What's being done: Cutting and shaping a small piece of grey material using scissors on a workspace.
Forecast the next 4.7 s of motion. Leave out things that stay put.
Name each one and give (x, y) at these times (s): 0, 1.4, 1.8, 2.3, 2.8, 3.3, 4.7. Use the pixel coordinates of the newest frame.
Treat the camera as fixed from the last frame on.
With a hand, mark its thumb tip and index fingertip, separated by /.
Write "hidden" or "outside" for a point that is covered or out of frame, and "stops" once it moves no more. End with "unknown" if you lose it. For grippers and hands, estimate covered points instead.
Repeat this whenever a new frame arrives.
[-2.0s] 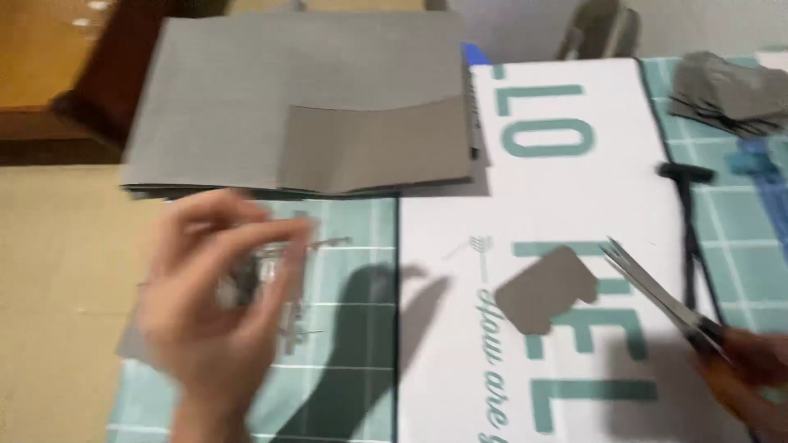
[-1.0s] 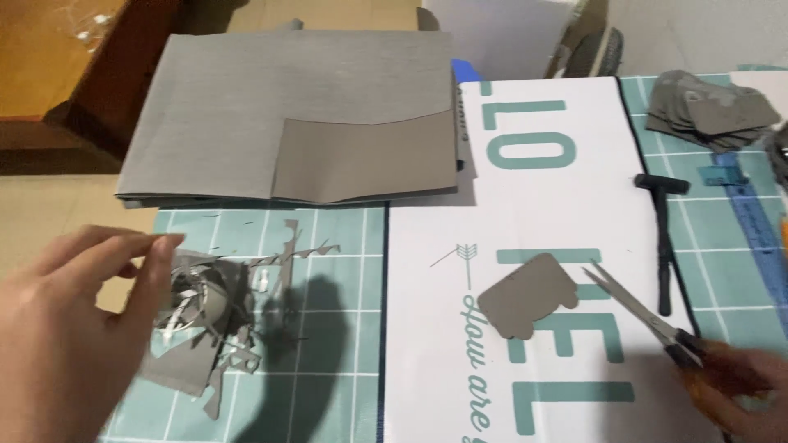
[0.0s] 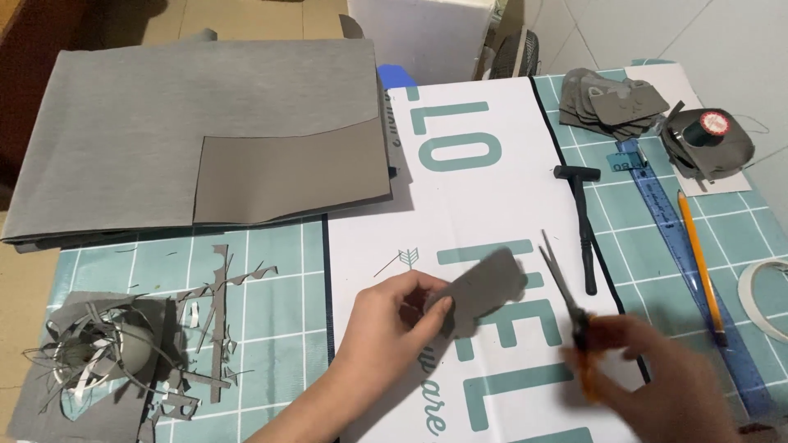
small grey scalloped cutout: (478, 290) (364, 297) (266, 294) (260, 294) (275, 293) (312, 312) (321, 337)
orange-handled scissors: (575, 315) (370, 331) (273, 327) (259, 306) (350, 287) (376, 317) (336, 306)
left hand: (444, 304)/(450, 301) (308, 338)/(314, 314) (228, 340)/(217, 314) (220, 340)/(213, 311) (253, 337)/(237, 315) (302, 346)/(270, 325) (307, 370)/(303, 307)
right hand: (575, 362)/(583, 330) (402, 365)/(432, 331) (304, 357)/(351, 323) (332, 299)/(342, 310) (363, 333)/(388, 302) (397, 363)/(408, 319) (384, 329)/(404, 316)

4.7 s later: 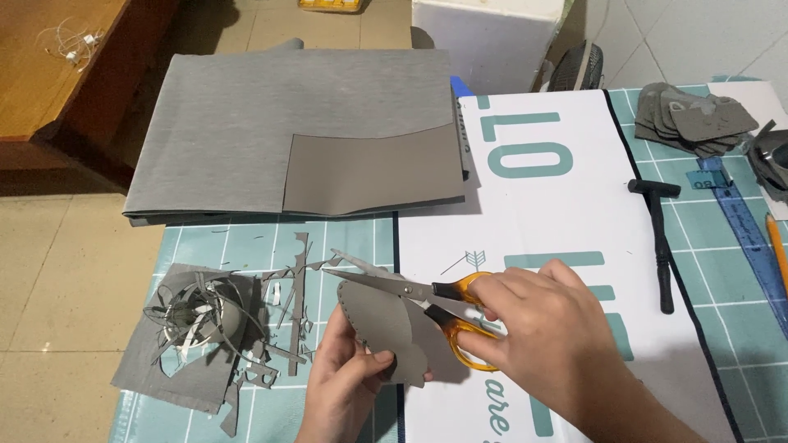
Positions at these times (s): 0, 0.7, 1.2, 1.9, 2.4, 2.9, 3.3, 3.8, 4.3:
small grey scalloped cutout: (385, 327) (366, 314) (452, 332) (540, 271) (531, 294) (518, 295) (518, 299) (516, 298) (511, 296)
orange-handled scissors: (421, 294) (477, 258) (613, 292) (622, 287) (622, 287) (612, 291) (590, 301) (686, 315) (556, 315)
left hand: (387, 352)/(381, 294) (362, 324)/(364, 286) (479, 345)/(498, 338) (522, 299)/(508, 265) (504, 284)/(486, 252) (514, 288)/(504, 298) (513, 289)/(507, 294) (517, 292)/(517, 283) (512, 287)/(511, 291)
right hand: (461, 322)/(484, 311) (501, 297)/(511, 272) (647, 333)/(662, 288) (582, 310)/(554, 283) (576, 309)/(554, 313) (644, 326)/(661, 294) (632, 351)/(642, 316) (658, 357)/(661, 321) (541, 369)/(590, 343)

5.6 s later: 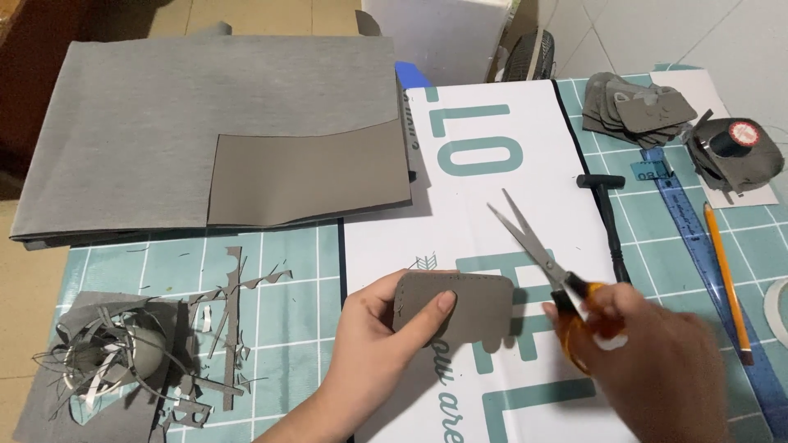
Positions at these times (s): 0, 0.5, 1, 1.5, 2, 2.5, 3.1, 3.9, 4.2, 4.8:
small grey scalloped cutout: (453, 309) (429, 262) (526, 343) (748, 261) (612, 326) (776, 288) (731, 278) (723, 285) (736, 285) (716, 278)
orange-handled scissors: (558, 277) (553, 289) (563, 289) (561, 290) (585, 316) (674, 281) stops
left hand: (448, 297)/(455, 295) (419, 289)/(436, 268) (476, 360)/(545, 361) (558, 327)/(565, 278) (568, 284)/(592, 281) (610, 297)/(602, 233) (574, 426)/(565, 333) (465, 303)/(452, 244) (308, 328)/(308, 309) (510, 318)/(525, 290)
right hand: (552, 316)/(583, 315) (574, 338)/(603, 295) (560, 359)/(576, 292) (730, 288)/(716, 273) (615, 346)/(615, 360) (769, 307)/(745, 328) (730, 301)/(711, 291) (722, 301)/(711, 296) (732, 303)/(731, 329) (704, 307)/(705, 301)

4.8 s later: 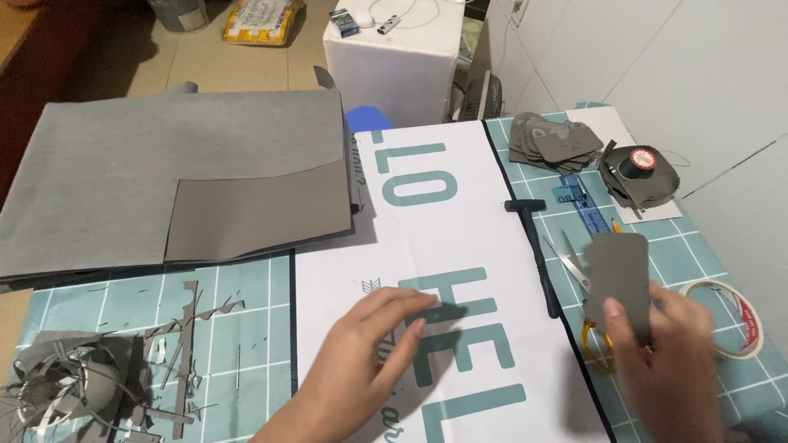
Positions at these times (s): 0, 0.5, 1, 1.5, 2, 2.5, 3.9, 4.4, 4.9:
small grey scalloped cutout: (617, 285) (434, 316) (430, 304) (430, 309) (439, 300) (427, 297) (433, 281) stops
left hand: (418, 328)/(435, 303) (411, 314)/(372, 339) (390, 298)/(410, 280) (406, 315)/(395, 265) (392, 303)/(393, 291) (405, 307)/(390, 290) (447, 361)/(420, 302) (428, 344)/(421, 305) (414, 314)/(407, 268)
right hand: (608, 312)/(613, 307) (442, 344)/(448, 337) (458, 316)/(457, 289) (469, 314)/(458, 305) (474, 309)/(470, 286) (461, 310)/(456, 304) (469, 302)/(465, 281) (445, 318)/(439, 306) (452, 319)/(440, 301)

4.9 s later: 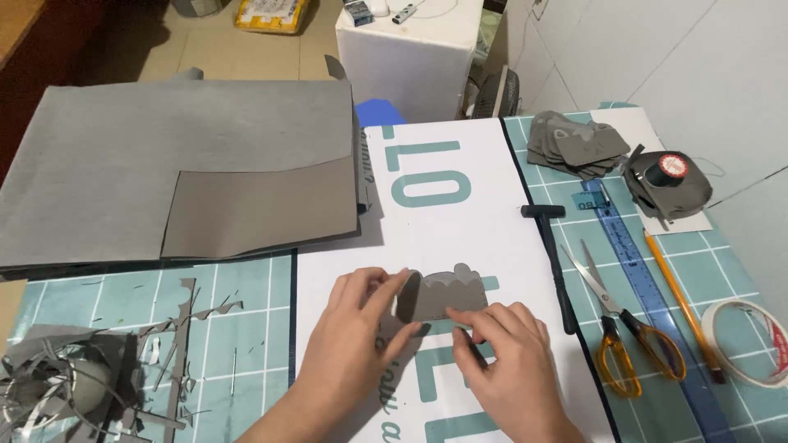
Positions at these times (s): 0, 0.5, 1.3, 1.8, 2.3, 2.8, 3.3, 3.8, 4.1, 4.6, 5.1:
small grey scalloped cutout: (443, 297) (440, 291) (447, 287) (445, 285) (446, 285) (444, 285) (441, 279) (441, 276) (439, 286) (443, 298) (443, 298)
left hand: (420, 326)/(415, 278) (431, 319)/(418, 285) (410, 291)/(421, 295) (429, 297)/(419, 296) (428, 297)/(425, 298) (423, 289)/(413, 302) (438, 306)/(426, 264) (427, 299)/(425, 256) (466, 378)/(475, 323) (477, 374)/(482, 321) (473, 380)/(489, 327)
right hand: (460, 333)/(448, 313) (455, 316)/(456, 283) (462, 315)/(468, 297) (451, 331)/(442, 303) (455, 325)/(452, 295) (465, 299)/(460, 297) (462, 315)/(460, 283) (477, 291)/(483, 235) (488, 270)/(483, 247) (565, 255)/(556, 240) (497, 281)/(488, 278)

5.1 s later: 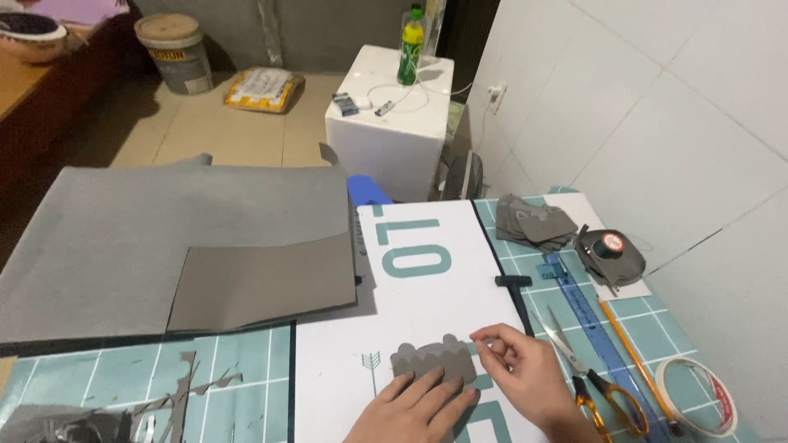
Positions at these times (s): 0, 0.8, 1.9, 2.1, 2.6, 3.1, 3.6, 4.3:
left hand: outside/(478, 392) (464, 442)/(471, 425) (461, 440)/(450, 439) (448, 425)/(422, 433) (325, 371)/(322, 382) (224, 431)/(219, 420) outside outside
right hand: (482, 347)/(474, 345) (584, 330)/(585, 321) (647, 308)/(655, 305) (570, 319)/(577, 339) (508, 355)/(499, 356) (508, 364)/(503, 371) stops

